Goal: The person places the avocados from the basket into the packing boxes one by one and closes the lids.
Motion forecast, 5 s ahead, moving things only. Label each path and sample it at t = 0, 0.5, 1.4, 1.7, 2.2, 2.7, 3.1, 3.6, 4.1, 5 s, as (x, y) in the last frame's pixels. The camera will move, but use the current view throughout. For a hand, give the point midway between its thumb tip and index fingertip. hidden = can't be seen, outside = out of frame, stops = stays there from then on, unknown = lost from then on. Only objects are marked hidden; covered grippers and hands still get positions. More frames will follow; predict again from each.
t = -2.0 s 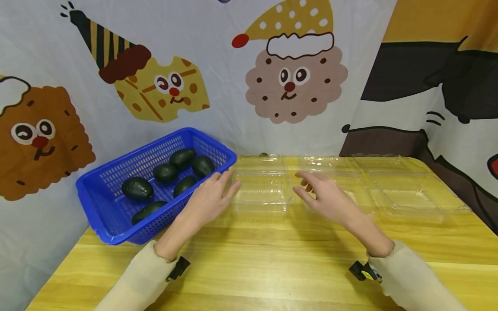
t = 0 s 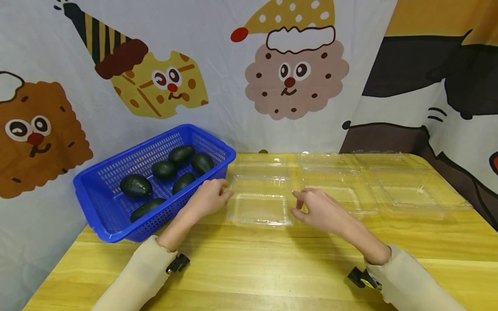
clear plastic clamshell box: (261, 196) (261, 199) (262, 206) stops
left hand: (232, 190) (232, 197) (231, 206) (231, 209) (230, 208) (230, 193) (223, 179) (205, 170) (195, 169) (185, 175)

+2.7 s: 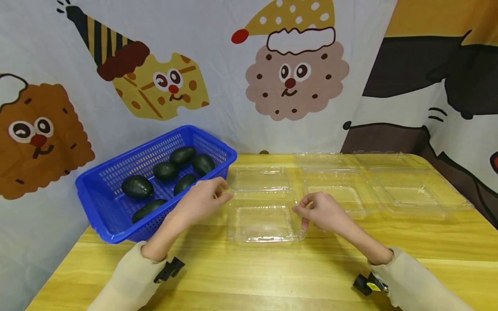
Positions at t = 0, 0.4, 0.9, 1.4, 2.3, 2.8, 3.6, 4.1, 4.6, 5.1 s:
dark green avocado: (149, 211) (149, 211) (149, 211) (149, 211) (149, 211) (149, 211) (149, 211) (157, 203) (159, 199) (163, 194)
left hand: (231, 194) (224, 179) (206, 170) (196, 170) (186, 176) (176, 185) (164, 201) (160, 203) (162, 200) (166, 188)

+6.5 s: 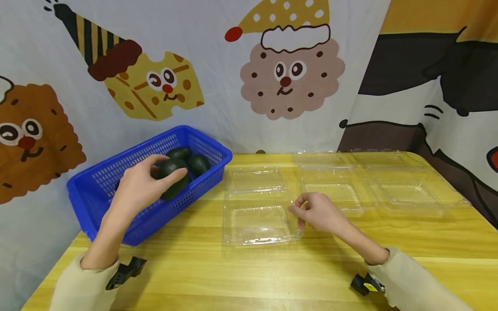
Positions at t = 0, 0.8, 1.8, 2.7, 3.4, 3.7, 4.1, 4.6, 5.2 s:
dark green avocado: (172, 178) (195, 181) (227, 194) (244, 205) (255, 215) (257, 217) (259, 218) (264, 219) (274, 218)
left hand: (177, 166) (201, 167) (232, 182) (249, 196) (261, 204) (263, 206) (264, 207) (269, 212) (276, 215)

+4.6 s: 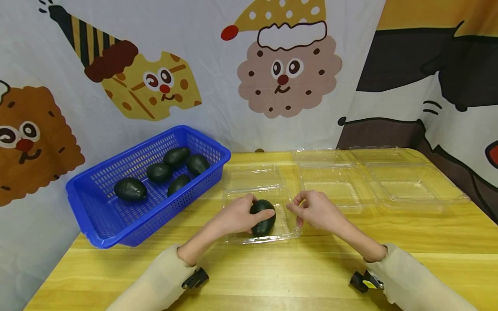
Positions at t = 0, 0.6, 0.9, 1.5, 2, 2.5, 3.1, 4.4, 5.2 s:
dark green avocado: (262, 218) (272, 217) stops
left hand: (267, 211) (274, 214) (276, 214) (276, 212) (271, 213) (267, 209) (259, 198) (212, 162) (195, 160)

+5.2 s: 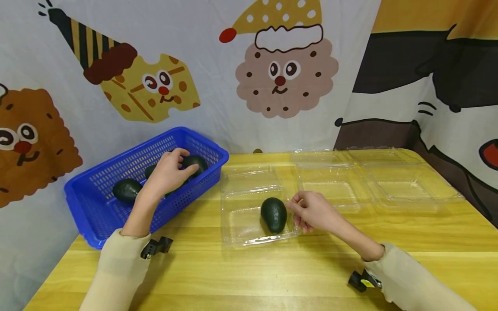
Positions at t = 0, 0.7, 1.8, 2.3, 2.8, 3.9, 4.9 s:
dark green avocado: (176, 186) (176, 186) hidden hidden (170, 178) (181, 169) (217, 193)
left hand: (193, 161) (184, 170) unknown

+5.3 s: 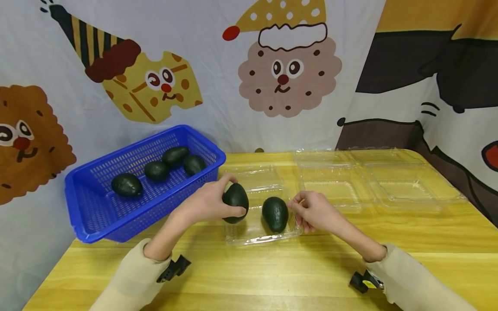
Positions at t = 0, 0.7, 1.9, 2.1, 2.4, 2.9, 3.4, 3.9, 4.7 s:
dark green avocado: (234, 203) (245, 208) (251, 216) (250, 217) stops
left hand: (242, 197) (252, 205) (259, 209) (259, 208) (257, 207) (242, 194) (228, 194) (228, 199) (233, 194)
right hand: (291, 208) (291, 208) (292, 209) (293, 211) (292, 211) (290, 201) (290, 194) stops

